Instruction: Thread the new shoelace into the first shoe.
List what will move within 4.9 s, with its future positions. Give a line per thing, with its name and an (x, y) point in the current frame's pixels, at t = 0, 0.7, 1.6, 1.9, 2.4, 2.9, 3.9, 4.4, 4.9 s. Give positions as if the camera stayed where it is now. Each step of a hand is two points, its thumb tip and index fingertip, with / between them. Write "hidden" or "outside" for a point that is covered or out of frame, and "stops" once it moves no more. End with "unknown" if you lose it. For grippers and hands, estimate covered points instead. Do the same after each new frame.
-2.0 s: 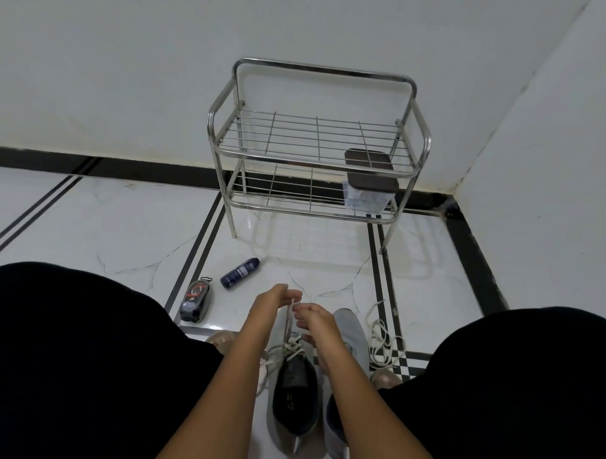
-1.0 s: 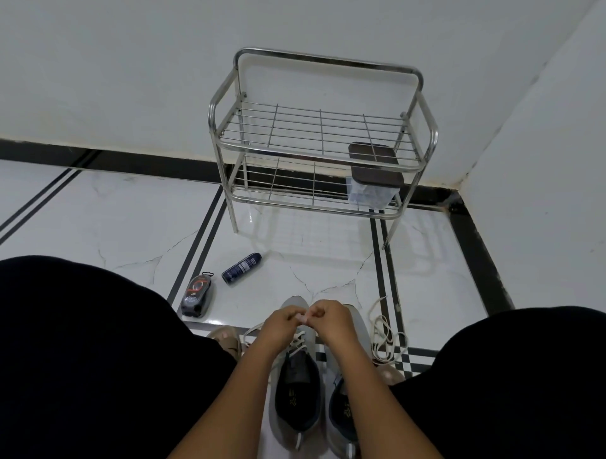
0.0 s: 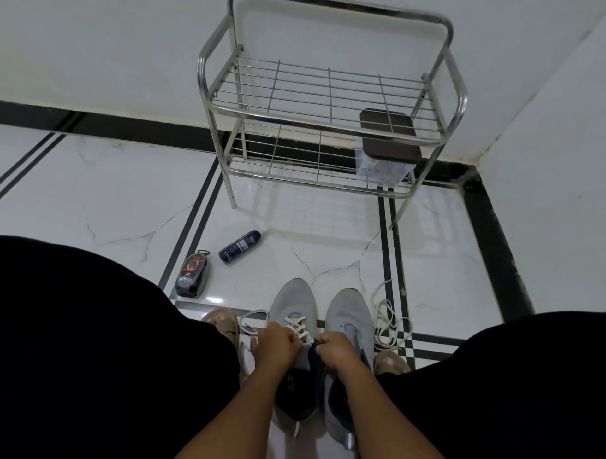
left hand: (297, 341)/(295, 349) (304, 337)/(300, 340) (280, 342)/(272, 340) (273, 333)/(270, 329) (265, 333)/(265, 336) (274, 349)/(275, 348) (270, 352)/(277, 359) (276, 344)/(278, 354) (199, 302)/(198, 301)
right hand: (322, 353)/(314, 350) (318, 354)/(310, 353) (321, 342)/(319, 347) (339, 335)/(339, 323) (323, 339)/(323, 342) (311, 314)/(304, 316) (291, 349)/(288, 344) (318, 368)/(322, 362) (323, 348)/(320, 346)

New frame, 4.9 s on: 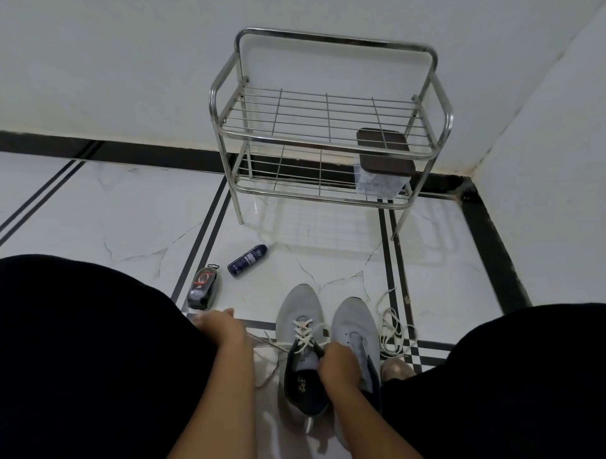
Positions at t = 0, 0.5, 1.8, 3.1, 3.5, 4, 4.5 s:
left hand: (211, 310)/(210, 311) (250, 342)/(259, 344) (290, 300)/(303, 312) (307, 321)/(315, 320) (302, 338)/(303, 343) (310, 349)/(307, 356) (315, 353)/(313, 357)
right hand: (330, 354)/(327, 353) (328, 354)/(327, 352) (309, 325)/(305, 333) (309, 321)/(310, 323) (313, 360)/(311, 357) (328, 356)/(316, 353) (328, 350)/(324, 350)

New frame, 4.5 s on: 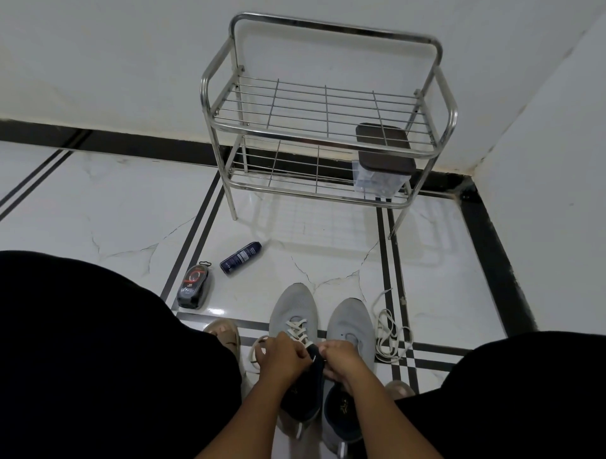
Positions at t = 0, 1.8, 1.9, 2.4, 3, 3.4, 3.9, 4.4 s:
white shoelace: (297, 333) (294, 340) (296, 338) (291, 336) (292, 338) (292, 339) (292, 347) (292, 346)
left hand: (308, 356)/(306, 360) (277, 361)/(266, 357) (282, 352)/(274, 353) (268, 350)/(266, 354) (275, 350)/(269, 356) (281, 315)/(278, 323) (301, 262)/(288, 274) (308, 250)/(301, 250)
right hand: (322, 353)/(317, 352) (434, 316)/(433, 313) (386, 289)/(381, 291) (336, 354)/(339, 343) (317, 352)/(316, 363) (317, 295)/(306, 296) (320, 241)/(312, 235) (315, 239)/(313, 238)

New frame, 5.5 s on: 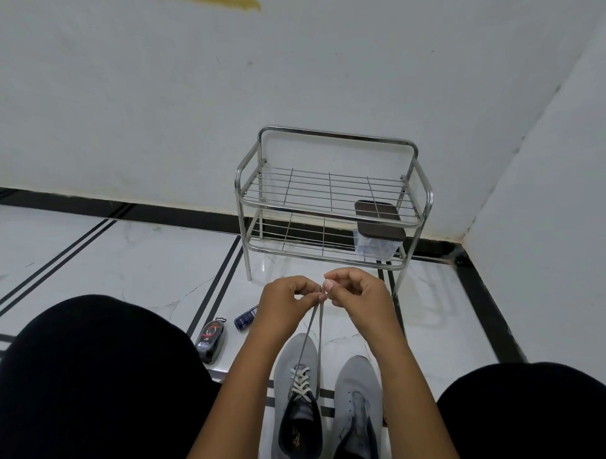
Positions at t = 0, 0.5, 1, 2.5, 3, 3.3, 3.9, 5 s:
left hand: (325, 293)/(322, 293) (324, 290)/(324, 292) (325, 297)/(326, 298) (281, 330)/(305, 360) (213, 360)/(213, 370) (287, 389)/(289, 379) (293, 380)/(298, 382) (283, 378)/(288, 383)
right hand: (328, 284)/(324, 278) (325, 286)/(321, 284) (325, 281)/(323, 279) (315, 347)/(317, 360) (371, 349)/(366, 352) (336, 379)/(339, 364) (315, 361)/(314, 381) (327, 371)/(319, 384)

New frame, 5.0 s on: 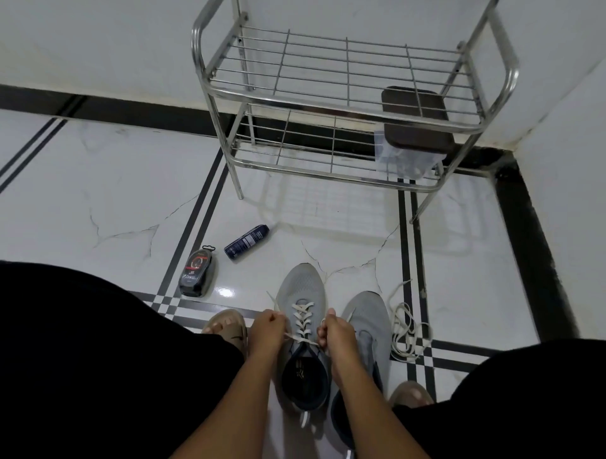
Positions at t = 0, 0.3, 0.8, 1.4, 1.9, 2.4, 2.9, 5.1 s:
grey sneaker: (303, 341) (303, 341) (303, 341) (303, 341) (303, 341) (303, 341) (303, 341) (293, 332)
left hand: (280, 319)/(286, 324) (292, 338)/(289, 331) (290, 322)/(290, 329) (298, 326)/(309, 320) (297, 326)/(304, 322) (300, 326)/(309, 321) (315, 325)/(303, 319) (269, 324)/(273, 319)
right hand: (331, 312)/(322, 329) (328, 312)/(320, 329) (331, 317)/(321, 332) (316, 326)/(305, 327) (312, 336)/(309, 320) (315, 324)/(310, 323) (310, 334)/(301, 327) (323, 347)/(325, 348)

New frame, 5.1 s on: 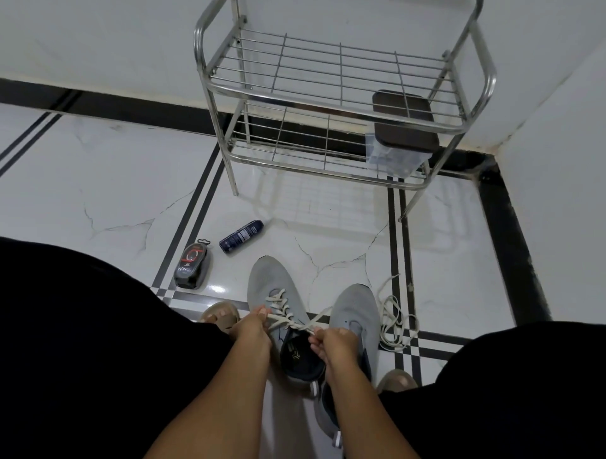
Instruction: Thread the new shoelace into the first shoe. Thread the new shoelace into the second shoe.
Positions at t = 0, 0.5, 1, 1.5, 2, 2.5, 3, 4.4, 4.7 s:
grey sneaker: (286, 324) (283, 323) (260, 307) (263, 313) stops
grey sneaker: (352, 352) (352, 352) (348, 358) (330, 328) (328, 334) (341, 356) stops
white shoelace: (287, 316) (282, 312) (259, 292) (269, 311) stops
white shoelace: (393, 320) (393, 320) (393, 320) (394, 316) (390, 296) (371, 291) (386, 294) (398, 285) (400, 288)
left hand: (263, 315)/(267, 310) (263, 307)/(253, 298) (275, 312)/(280, 286) (322, 328)/(331, 326) (326, 317)/(323, 335) (361, 282)/(368, 291) (366, 258)/(383, 256) (318, 245)/(322, 257) (316, 248)/(318, 256)
right hand: (315, 336)/(317, 335) (310, 352)/(310, 348) (360, 358)/(360, 358) (392, 341)/(390, 341) (369, 307)/(364, 309) (379, 280)/(366, 265) (384, 271)/(388, 260) (433, 242)/(422, 245) (433, 271)/(429, 264)

